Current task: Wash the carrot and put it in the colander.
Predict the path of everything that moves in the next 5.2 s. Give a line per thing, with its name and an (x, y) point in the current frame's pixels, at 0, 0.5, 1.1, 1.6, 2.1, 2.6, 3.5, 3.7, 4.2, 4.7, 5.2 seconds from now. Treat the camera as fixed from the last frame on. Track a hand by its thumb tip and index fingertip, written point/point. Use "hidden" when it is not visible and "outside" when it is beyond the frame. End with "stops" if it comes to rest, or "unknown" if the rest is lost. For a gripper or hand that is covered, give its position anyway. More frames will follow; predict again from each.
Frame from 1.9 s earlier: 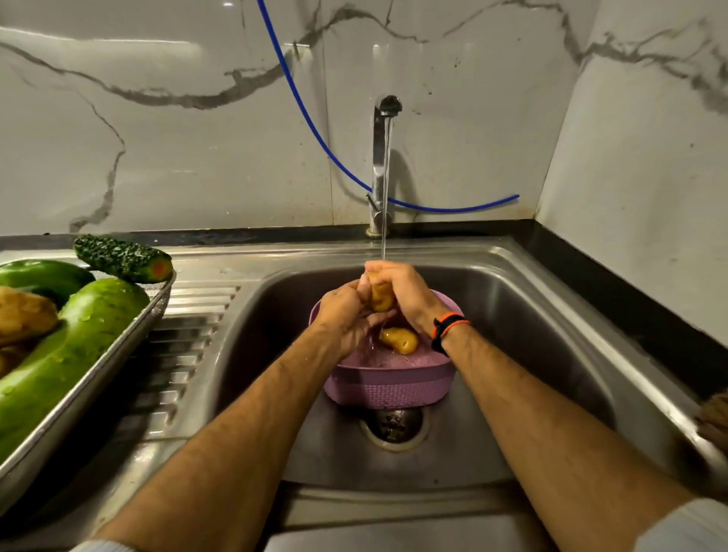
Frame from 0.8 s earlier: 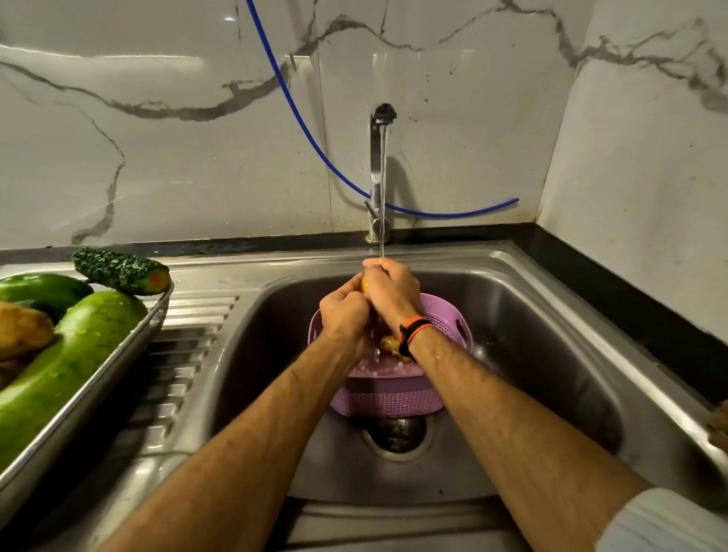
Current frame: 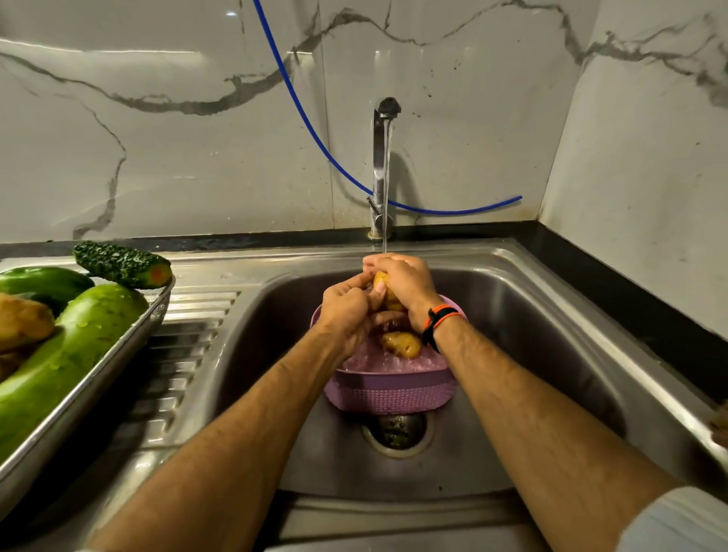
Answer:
yellow-brown potato with dark spots: (384, 287) (386, 287) (376, 277) (369, 277) (378, 272) (374, 281) (387, 287) (380, 280) (384, 281) (370, 273) (383, 281)
left hand: (379, 294)/(388, 276) (369, 286)/(376, 282) (376, 286)/(387, 276) (373, 288)/(383, 275) (376, 284)/(387, 268) (373, 284)/(385, 271) (371, 280)/(387, 279) (387, 284)/(398, 281) (384, 298)/(384, 266) (380, 292)/(377, 266) (383, 298)/(386, 267)
right hand: (372, 261)/(362, 261) (384, 264)/(379, 261) (381, 259)/(365, 258) (368, 257)/(356, 264) (379, 257)/(363, 251) (376, 256)/(364, 263) (380, 251)/(374, 263) (390, 243)/(374, 259) (371, 252)/(361, 256) (377, 255)/(366, 255) (373, 253)/(361, 259)

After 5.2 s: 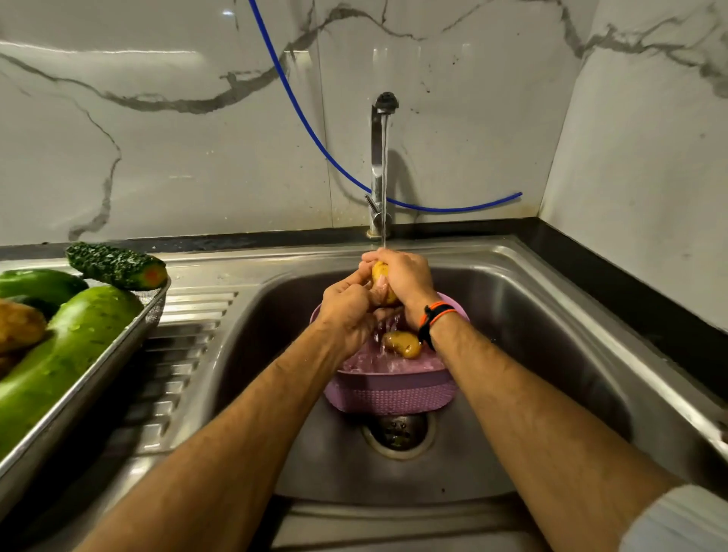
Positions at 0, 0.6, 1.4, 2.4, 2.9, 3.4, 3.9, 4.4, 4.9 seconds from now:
yellow-brown potato with dark spots: (382, 280) (382, 285) (299, 343) (98, 226) outside outside stops
left hand: (383, 297)/(386, 266) (384, 280)/(385, 275) (314, 356)/(309, 343) (130, 249)/(90, 208) outside outside (312, 301)/(298, 284) (368, 347)/(354, 331) (367, 349)/(352, 331)
right hand: (372, 252)/(360, 258) (399, 257)/(375, 268) (336, 358)/(332, 365) (172, 263)/(156, 249) outside/(15, 274) (65, 246)/(79, 249) (357, 281)/(356, 268) (385, 336)/(401, 328) (389, 350)/(391, 327)

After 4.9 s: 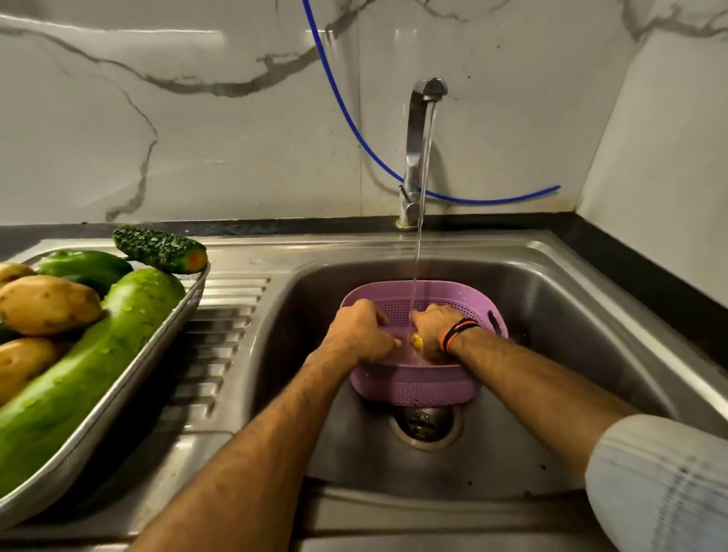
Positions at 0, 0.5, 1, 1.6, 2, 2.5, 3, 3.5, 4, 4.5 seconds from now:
elongated yellow potato: (419, 341) (409, 292) (408, 273) (421, 272) (412, 259) (414, 260) (414, 270) (422, 274) (418, 274) (405, 259)
left hand: (397, 340)/(382, 321) (397, 299)/(391, 302) (408, 280)/(408, 260) (422, 286)/(432, 266) (419, 276)/(423, 257) (422, 273)/(430, 263) (417, 279)/(420, 259) (417, 276)/(427, 279) (415, 279)/(426, 268) (412, 269)/(418, 265)
right hand: (416, 341)/(418, 319) (399, 284)/(405, 284) (421, 256)/(402, 265) (413, 247)/(397, 247) (414, 244)/(396, 243) (413, 247)/(397, 248) (413, 240)/(397, 256) (415, 239)/(409, 258) (413, 243)/(398, 246) (406, 241)/(395, 250)

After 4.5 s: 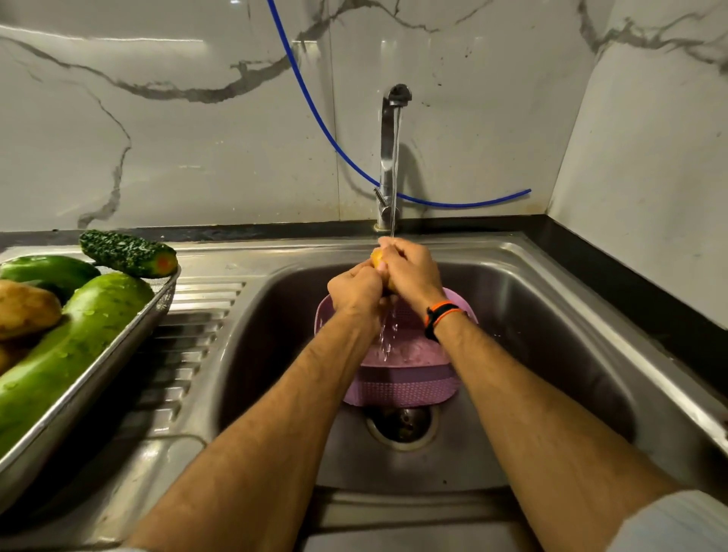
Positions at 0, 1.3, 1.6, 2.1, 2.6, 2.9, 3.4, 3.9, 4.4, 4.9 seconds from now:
elongated yellow potato: (379, 261) (389, 258) (385, 256) (378, 257) (385, 260) (388, 258) (394, 270) (387, 255) (382, 258) (382, 261)
left hand: (386, 271)/(392, 266) (390, 273)/(397, 262) (394, 283)/(393, 249) (391, 282)/(388, 251) (392, 281)/(397, 254) (397, 285)/(404, 254) (380, 273)/(385, 262) (389, 271)/(397, 254) (385, 276)/(392, 257) (386, 277)/(391, 257)
right hand: (380, 242)/(369, 252) (396, 229)/(380, 259) (390, 233)/(379, 254) (389, 234)/(371, 258) (386, 239)/(375, 257) (385, 237)/(377, 258) (391, 240)/(383, 253) (400, 228)/(386, 235) (390, 239)/(377, 242) (388, 239)/(378, 235)

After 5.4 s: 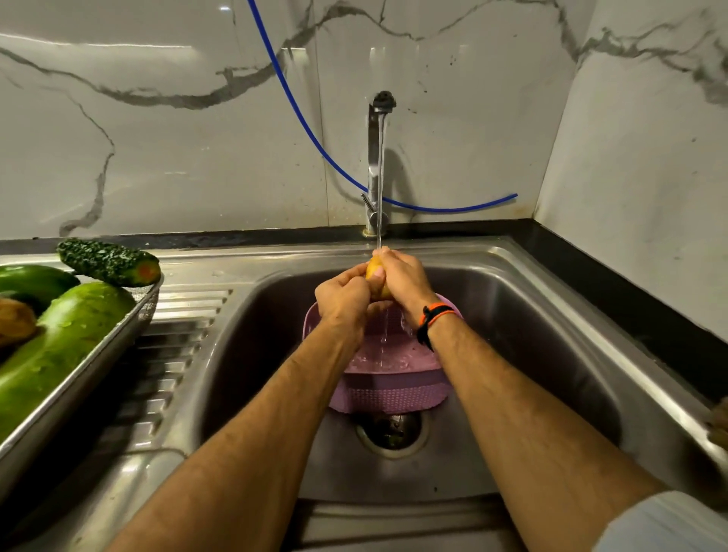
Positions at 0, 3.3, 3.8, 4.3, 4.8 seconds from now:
elongated yellow potato: (377, 274) (372, 270) (364, 274) (306, 313) (298, 296)
left hand: (377, 280)/(377, 270) (340, 241)/(378, 246) (363, 240)/(378, 252) (309, 325)/(322, 319) (291, 314)/(310, 288)

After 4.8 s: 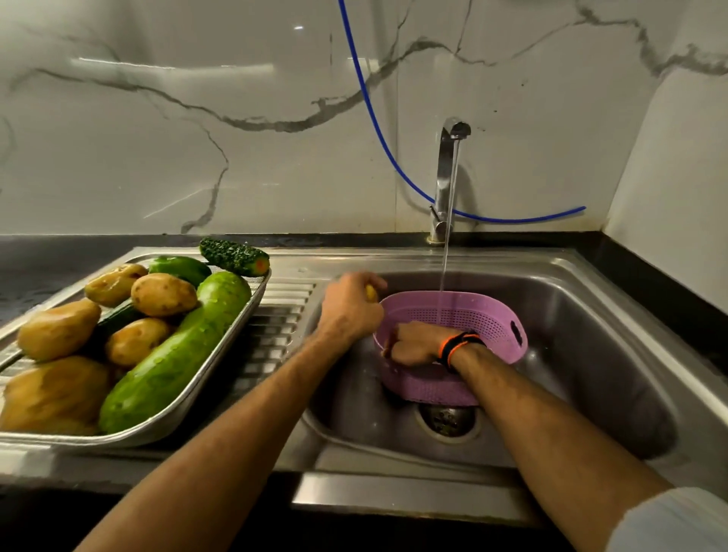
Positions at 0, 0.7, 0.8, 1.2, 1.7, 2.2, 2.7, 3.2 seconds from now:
elongated yellow potato: (371, 293) (240, 251) (205, 262) (182, 287) (152, 319) (120, 353) hidden hidden
left hand: (369, 307)/(385, 286) (238, 271)/(248, 241) (213, 289)/(212, 252) (168, 387)/(165, 317) (238, 322)/(230, 267) (425, 333)/(414, 302) (446, 371)/(449, 363) (444, 373)/(439, 374)
right hand: (391, 353)/(391, 353) (280, 292)/(275, 278) (250, 300)/(246, 284) (190, 334)/(200, 315) (279, 311)/(282, 290) (457, 322)/(452, 310) (479, 346)/(472, 343) (476, 350)/(472, 345)

